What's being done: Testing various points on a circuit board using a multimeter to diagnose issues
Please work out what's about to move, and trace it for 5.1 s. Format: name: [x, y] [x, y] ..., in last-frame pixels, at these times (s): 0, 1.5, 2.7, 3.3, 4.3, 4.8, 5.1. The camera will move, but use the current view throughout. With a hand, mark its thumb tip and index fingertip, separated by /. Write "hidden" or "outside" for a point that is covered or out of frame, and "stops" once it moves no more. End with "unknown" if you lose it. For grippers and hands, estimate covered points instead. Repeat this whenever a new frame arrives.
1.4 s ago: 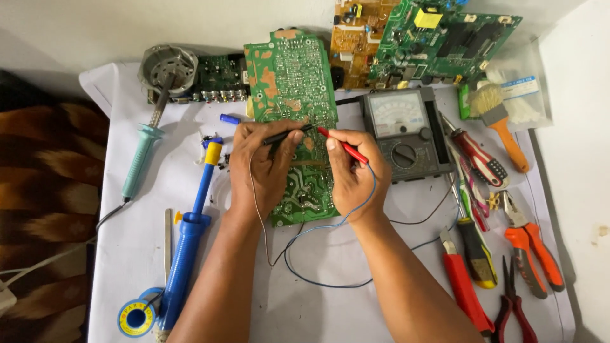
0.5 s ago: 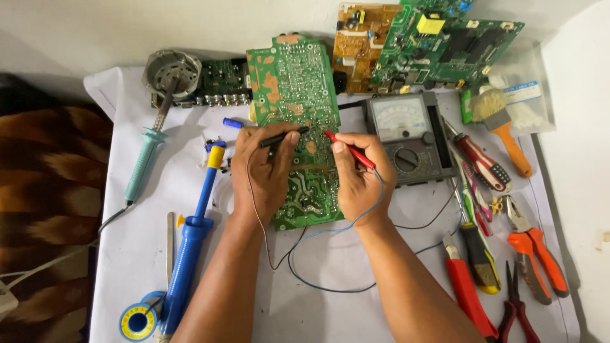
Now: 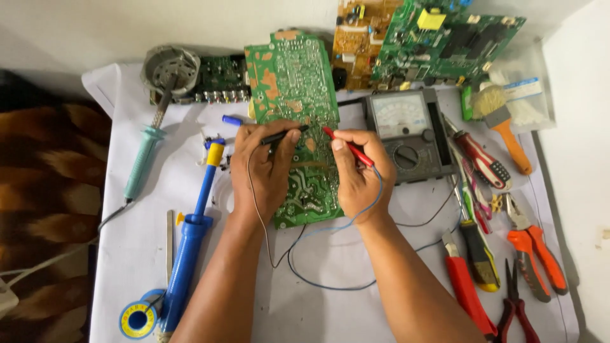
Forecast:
right hand: [341, 137]/[337, 133] [337, 140]/[335, 137] [345, 141]/[342, 138] [341, 139]/[338, 136] [344, 142]/[339, 141] [345, 144]/[341, 143] [347, 143]/[344, 143]

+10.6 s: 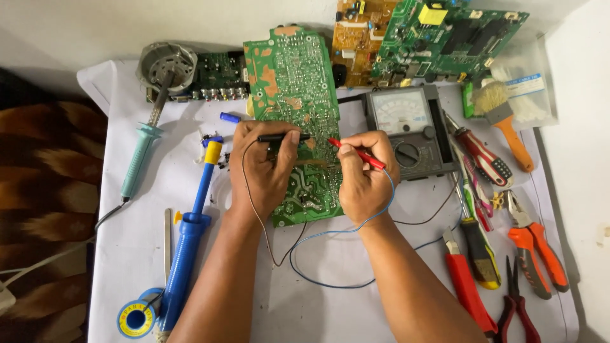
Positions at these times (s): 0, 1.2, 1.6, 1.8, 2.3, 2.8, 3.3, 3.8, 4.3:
long green circuit board with copper patches: [296, 126] [296, 126] [296, 126] [296, 126] [296, 126] [296, 126] [296, 126] [306, 114] [299, 135]
right hand: [349, 146]/[344, 147] [350, 150]/[346, 151] [348, 147]/[345, 150] [348, 147]/[344, 149] [348, 146]/[345, 149] [348, 146]/[344, 149] [349, 146]/[345, 148] [349, 146]/[344, 145] [351, 138]/[347, 134]

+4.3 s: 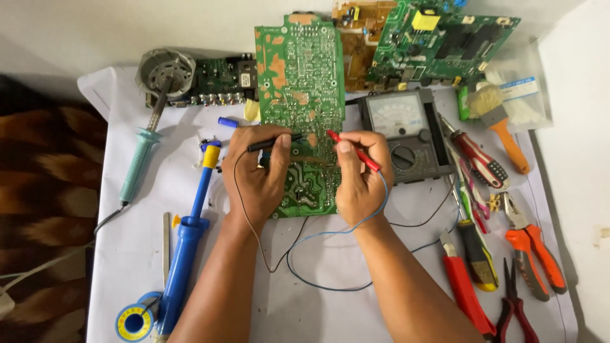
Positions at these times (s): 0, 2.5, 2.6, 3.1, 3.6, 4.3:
black multimeter probe: [274, 142] hidden hidden [260, 137] [271, 147] [264, 139]
red multimeter probe: [355, 151] hidden hidden hidden [360, 132] [361, 148]
left hand: [284, 134]/[288, 132] [274, 132]/[268, 120] [275, 133]/[269, 121] [271, 133]/[264, 119] [285, 141]/[284, 132] [279, 130]/[275, 121]

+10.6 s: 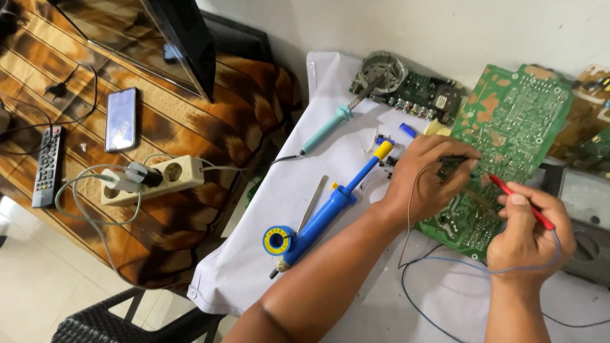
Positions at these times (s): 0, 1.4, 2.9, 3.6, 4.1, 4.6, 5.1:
right hand: [518, 197]/[513, 187] [520, 197]/[515, 187] [518, 199]/[513, 190] [527, 192]/[523, 178] [526, 193]/[521, 180] stops

